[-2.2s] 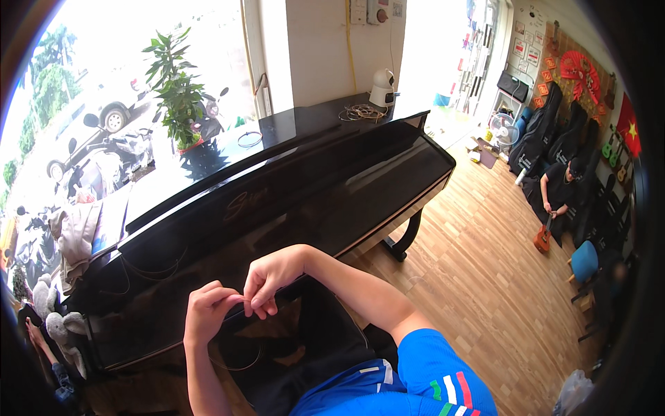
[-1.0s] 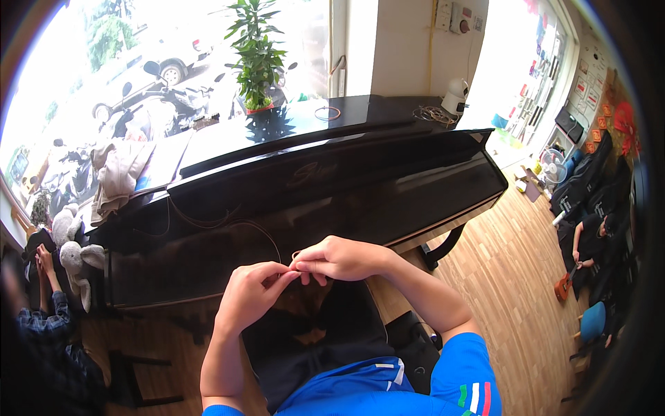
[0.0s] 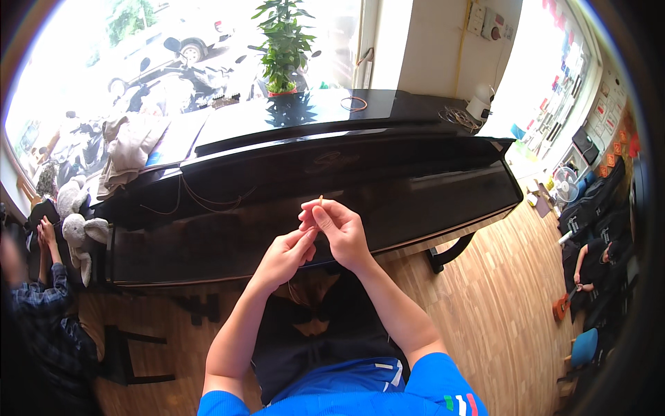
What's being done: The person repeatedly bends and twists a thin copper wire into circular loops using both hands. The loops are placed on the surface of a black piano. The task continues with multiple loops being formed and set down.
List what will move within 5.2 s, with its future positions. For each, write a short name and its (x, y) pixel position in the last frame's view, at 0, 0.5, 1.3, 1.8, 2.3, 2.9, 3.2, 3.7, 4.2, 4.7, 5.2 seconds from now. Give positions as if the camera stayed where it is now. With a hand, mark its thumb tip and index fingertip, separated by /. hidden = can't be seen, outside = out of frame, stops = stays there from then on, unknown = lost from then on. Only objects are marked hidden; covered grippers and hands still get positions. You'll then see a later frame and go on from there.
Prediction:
thin copper wire: (318, 208) (311, 247) (301, 223) (308, 218) (306, 223) (299, 219) stops
left hand: (312, 233)/(321, 242) (304, 255)/(300, 246) (287, 212)/(296, 213) (296, 214)/(300, 210) (294, 213)/(304, 217) (287, 215)/(297, 217) stops
right hand: (317, 210)/(304, 209) (313, 255)/(311, 259) (312, 209)/(304, 216) (322, 207)/(312, 209) (315, 214)/(307, 214) (310, 221)/(308, 207) (313, 219)/(310, 212) (314, 231)/(313, 225) (313, 220)/(319, 197) (323, 212)/(324, 207) (307, 223)/(307, 216)

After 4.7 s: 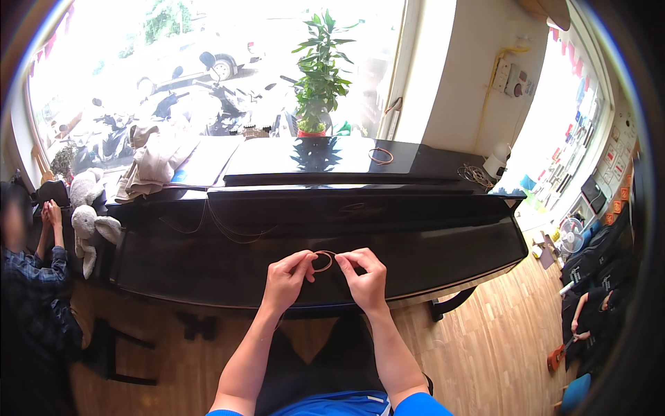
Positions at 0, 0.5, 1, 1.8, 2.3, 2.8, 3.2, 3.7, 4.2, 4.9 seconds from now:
right hand: (340, 258)/(342, 254) (324, 267)/(325, 261) (327, 262)/(328, 257) (330, 258)/(331, 255) (331, 261)/(330, 256) (333, 261)/(329, 249) (329, 262)/(330, 252) (329, 261)/(334, 244) (328, 268)/(332, 250) (329, 260)/(340, 242)

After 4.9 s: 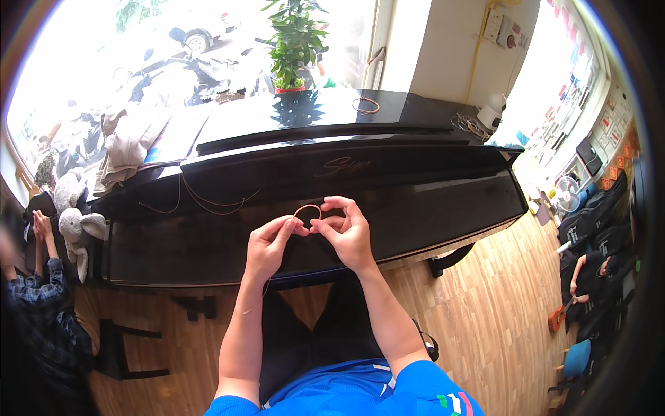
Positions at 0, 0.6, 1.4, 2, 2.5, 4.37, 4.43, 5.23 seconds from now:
thin copper wire: (308, 216) (312, 222) (312, 194) (313, 211) (307, 214) (278, 217) (279, 217) (306, 229)
left hand: (292, 221)/(301, 221) (298, 224)/(306, 225) (272, 224)/(274, 219) (297, 213)/(308, 207) (310, 233)/(309, 219) (256, 206)/(271, 210) (257, 207)/(272, 210) (290, 215)/(302, 222)
right hand: (317, 222)/(327, 201) (328, 211)/(319, 214) (343, 185)/(327, 189) (324, 206)/(318, 205) (324, 206)/(319, 204) (347, 244)/(346, 240) (350, 232)/(349, 227) (318, 227)/(314, 218)

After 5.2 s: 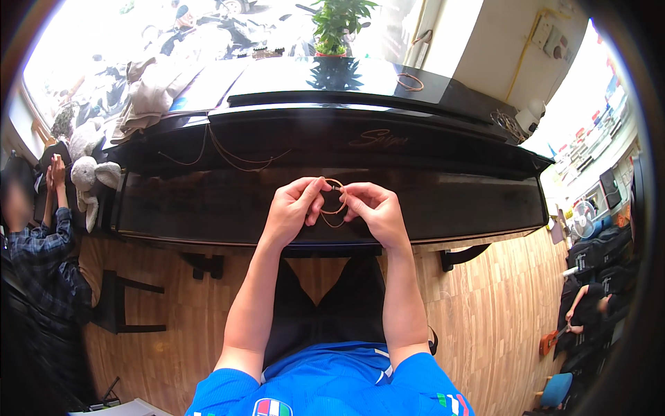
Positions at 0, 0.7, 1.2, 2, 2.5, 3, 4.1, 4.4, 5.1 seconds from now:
thin copper wire: (332, 198) (337, 205) (342, 202) (341, 212) (342, 210) (342, 205) stops
left hand: (318, 180)/(329, 189) (328, 185)/(335, 192) (332, 189)/(339, 195) (342, 205)/(340, 200) (336, 199)/(336, 193) (331, 192)/(333, 184) (324, 187)/(326, 178) (336, 194)/(335, 181) (328, 198)/(334, 185)
right hand: (346, 197)/(342, 187) (343, 188)/(344, 180) (378, 160)/(377, 151) (357, 203)/(349, 203) (342, 202)/(341, 192) (344, 191)/(342, 184) (355, 193)/(347, 189) stops

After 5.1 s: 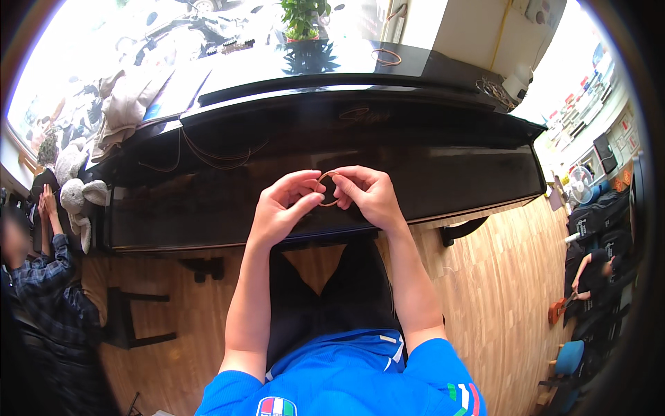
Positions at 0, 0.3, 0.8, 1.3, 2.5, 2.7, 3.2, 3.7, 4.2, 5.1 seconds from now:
thin copper wire: (329, 189) (341, 174) (427, 65) stops
thin copper wire: (210, 155) (210, 155) (210, 155) (210, 155) (162, 28) (156, 27) (192, 41) (167, 65) (247, 220) (311, 215)
left hand: (312, 186)/(317, 172) (307, 175)/(311, 165) (308, 175)/(311, 168) (298, 166)/(303, 163) (153, 10)/outside (151, 6)/outside (148, 71)/(167, 61) (121, 177)/(136, 183) (141, 316)/(148, 312) (338, 188)/(336, 183)
right hand: (337, 179)/(331, 173) (358, 160)/(355, 156) (437, 61)/(441, 64) (328, 153)/(332, 154) (318, 114)/(317, 112) (248, 43)/(269, 18) outside outside (426, 96)/(421, 105) (326, 190)/(327, 200)

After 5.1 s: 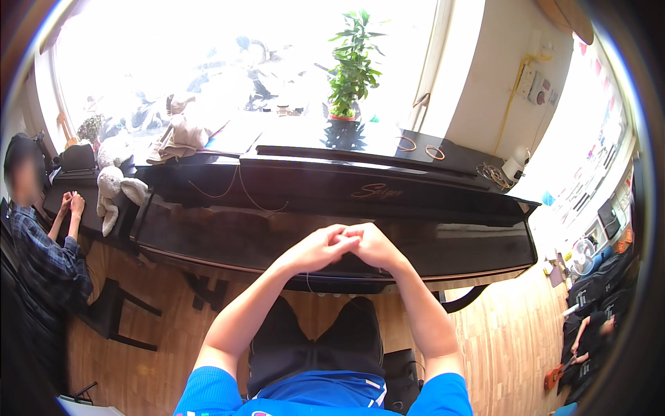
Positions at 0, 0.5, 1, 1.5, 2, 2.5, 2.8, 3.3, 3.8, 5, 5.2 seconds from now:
thin copper wire: (327, 260) (341, 217) (345, 232) (342, 239) (338, 238) (334, 241) (339, 240) (372, 211) (352, 222) (333, 236) (334, 233)
left hand: (353, 242)/(351, 239) (327, 219)/(331, 221) (333, 241)/(336, 238) (336, 243)/(336, 240) (333, 239)/(338, 235) (326, 224)/(329, 232) (326, 224)/(329, 231) (330, 229)/(334, 231) (334, 243)/(335, 241) (327, 230)/(333, 238) (325, 227)/(333, 235)
right hand: (343, 242)/(342, 251) (383, 209)/(384, 224) (342, 207)/(338, 208) (345, 219)/(342, 227) (345, 236)/(339, 251) (351, 228)/(341, 239) (357, 229)/(346, 239) (414, 207)/(408, 202) (342, 229)/(341, 226) (354, 224)/(338, 227) (358, 221)/(343, 224)

